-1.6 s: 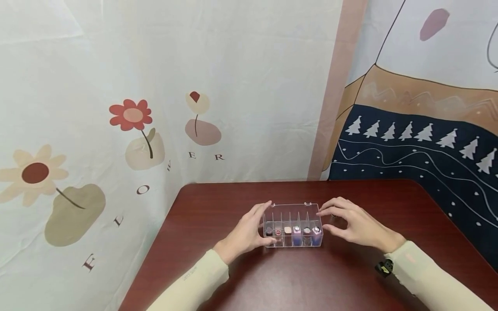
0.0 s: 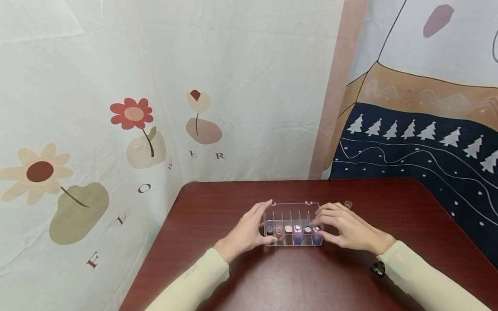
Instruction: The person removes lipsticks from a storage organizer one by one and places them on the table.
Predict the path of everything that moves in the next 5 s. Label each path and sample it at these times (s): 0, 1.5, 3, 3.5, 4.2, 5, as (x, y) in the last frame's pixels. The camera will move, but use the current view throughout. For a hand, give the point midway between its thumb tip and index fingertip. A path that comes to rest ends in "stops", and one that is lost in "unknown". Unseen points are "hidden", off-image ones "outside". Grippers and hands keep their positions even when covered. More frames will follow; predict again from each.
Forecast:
pink-blue gradient lipstick: (317, 235) (317, 234) (318, 224) (321, 220) (328, 217) (341, 216)
right hand: (309, 232) (309, 229) (312, 221) (316, 218) (324, 213) (337, 211)

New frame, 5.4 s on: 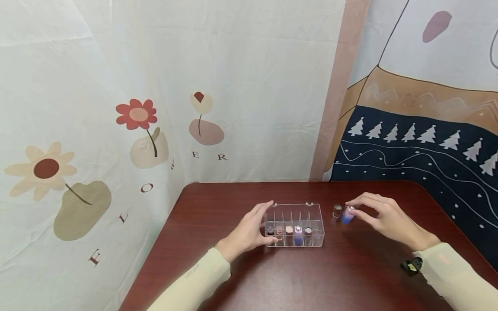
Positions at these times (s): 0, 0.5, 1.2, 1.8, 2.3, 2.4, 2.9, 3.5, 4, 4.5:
pink-blue gradient lipstick: (349, 215) (356, 214) (360, 212) (360, 212) stops
right hand: (344, 211) (352, 210) (356, 208) (355, 208) (355, 209) (354, 208) (353, 208) (354, 208) (353, 206) (347, 206)

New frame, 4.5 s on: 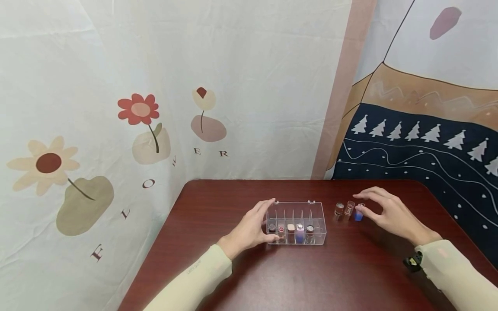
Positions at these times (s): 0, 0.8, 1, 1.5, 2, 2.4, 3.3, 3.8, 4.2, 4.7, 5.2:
right hand: (350, 205) (336, 210) (333, 211) (325, 214) (315, 218) (308, 222) (303, 227) stops

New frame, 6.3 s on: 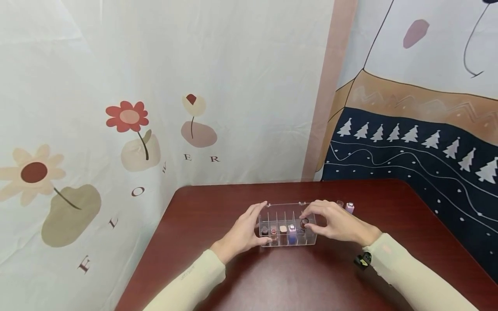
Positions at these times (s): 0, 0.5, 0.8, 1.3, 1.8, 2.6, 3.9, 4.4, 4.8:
dark lipstick with clear cap: (303, 226) (304, 222) (307, 217) (317, 212) (331, 206) (351, 205) (359, 209) stops
right hand: (297, 224) (299, 219) (302, 213) (313, 208) (327, 203) (348, 203) (356, 206) stops

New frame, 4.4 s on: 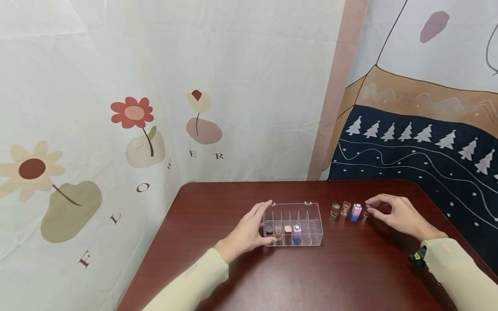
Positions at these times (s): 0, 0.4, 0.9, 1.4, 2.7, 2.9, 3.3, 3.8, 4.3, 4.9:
right hand: (361, 208) (361, 207) (361, 205) (353, 204) (314, 213) (308, 215) (298, 222) (290, 227) (287, 231) (289, 234)

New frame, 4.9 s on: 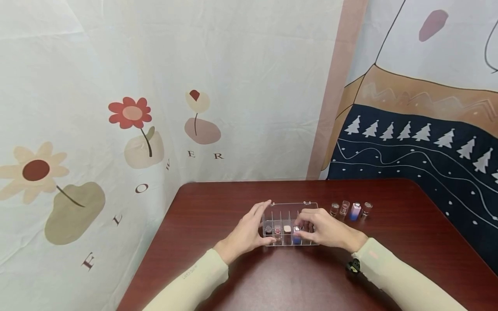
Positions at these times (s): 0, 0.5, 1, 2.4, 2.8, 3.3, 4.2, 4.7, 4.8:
pink-blue gradient lipstick: (296, 235) (297, 235) (296, 235) (305, 223) (309, 220) (313, 218) (322, 215) (330, 215) (331, 215)
right hand: (288, 234) (288, 233) (288, 231) (299, 221) (303, 219) (308, 218) (317, 214) (325, 215) (326, 214)

